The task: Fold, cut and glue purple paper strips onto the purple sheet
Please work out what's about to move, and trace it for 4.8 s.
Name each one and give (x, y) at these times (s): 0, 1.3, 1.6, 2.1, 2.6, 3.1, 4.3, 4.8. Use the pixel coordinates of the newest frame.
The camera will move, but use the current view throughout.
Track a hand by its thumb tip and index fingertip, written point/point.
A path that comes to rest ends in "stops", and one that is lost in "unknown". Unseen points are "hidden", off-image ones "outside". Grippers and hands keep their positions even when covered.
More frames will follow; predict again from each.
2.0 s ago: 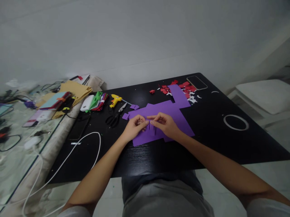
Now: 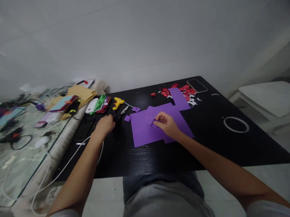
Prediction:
black-handled scissors: (119, 116) (136, 127) (134, 127) (136, 128) (138, 127) stops
folded purple paper strip: (151, 121) (155, 113) (154, 113) (153, 114) (151, 116) stops
left hand: (113, 122)/(114, 121) (132, 138)/(128, 133) (135, 139)/(128, 134) (133, 136)/(128, 138) (134, 135)/(130, 136) (135, 134)/(132, 135) stops
right hand: (153, 122)/(158, 120) (157, 115)/(163, 113) (157, 116)/(163, 113) (155, 118)/(161, 115) (153, 121)/(160, 117) (153, 121)/(160, 117) (154, 122)/(151, 120) (154, 122)/(152, 120)

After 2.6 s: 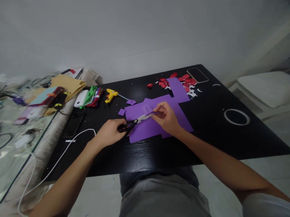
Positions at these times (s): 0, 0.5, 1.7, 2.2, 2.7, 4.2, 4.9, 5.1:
black-handled scissors: (133, 123) (134, 122) (134, 123) (134, 123) (134, 123) (133, 121) (137, 109) (135, 112)
folded purple paper strip: (148, 110) (147, 110) (146, 111) (147, 111) (146, 111) (148, 112) (147, 116) (145, 118)
left hand: (129, 131)/(125, 131) (130, 130)/(126, 131) (131, 130)/(126, 130) (132, 131)/(127, 130) (128, 129)/(125, 129) (127, 128)/(122, 130) (144, 121)/(138, 115) (145, 123)/(138, 117)
right hand: (150, 115)/(157, 110) (149, 116)/(157, 111) (150, 116)/(148, 114) (150, 116)/(148, 115) (151, 116)/(148, 115) (150, 117)/(147, 109) (151, 115)/(150, 112) (150, 114)/(149, 112)

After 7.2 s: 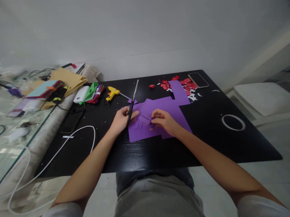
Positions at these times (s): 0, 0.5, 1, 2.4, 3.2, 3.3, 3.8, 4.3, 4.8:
black-handled scissors: (132, 104) (132, 105) (133, 108) (136, 123) stops
folded purple paper strip: (146, 119) (145, 118) (149, 112) stops
left hand: (140, 114)/(135, 115) (144, 117)/(137, 115) (136, 122)/(125, 121) (133, 131)/(125, 132) (132, 131)/(126, 131) (133, 131)/(125, 131) (129, 131)/(124, 131) stops
right hand: (149, 121)/(153, 117) (149, 124)/(153, 117) (150, 118)/(157, 113) (151, 119)/(159, 112) (152, 119)/(149, 115) stops

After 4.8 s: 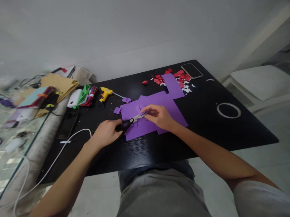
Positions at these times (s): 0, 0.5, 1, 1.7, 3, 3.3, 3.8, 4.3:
black-handled scissors: (129, 122) (129, 122) (121, 110) (111, 113) (106, 118) stops
folded purple paper strip: (140, 110) (141, 110) (145, 114) (144, 112) (140, 116) (142, 116) (140, 114) (142, 113)
left hand: (124, 130)/(119, 131) (123, 129)/(120, 132) (121, 120)/(115, 125) (109, 120)/(104, 121) (140, 120)/(143, 112) (141, 118)/(141, 117) (140, 115)/(137, 111) (141, 117)/(139, 115)

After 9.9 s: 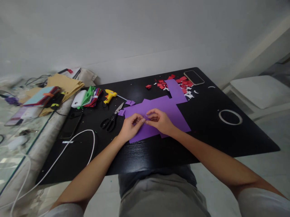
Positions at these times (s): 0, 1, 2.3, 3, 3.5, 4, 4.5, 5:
left hand: (146, 119)/(143, 121) (146, 120)/(143, 122) (146, 122)/(143, 124) (145, 120)/(142, 122) (123, 113)/(123, 112) (125, 114)/(125, 114) (120, 107)/(120, 107) (113, 96)/(106, 95)
right hand: (145, 123)/(147, 115) (146, 119)/(149, 113) (146, 120)/(147, 114) (145, 119)/(147, 118) (148, 114)/(151, 113) (147, 116)/(150, 113) stops

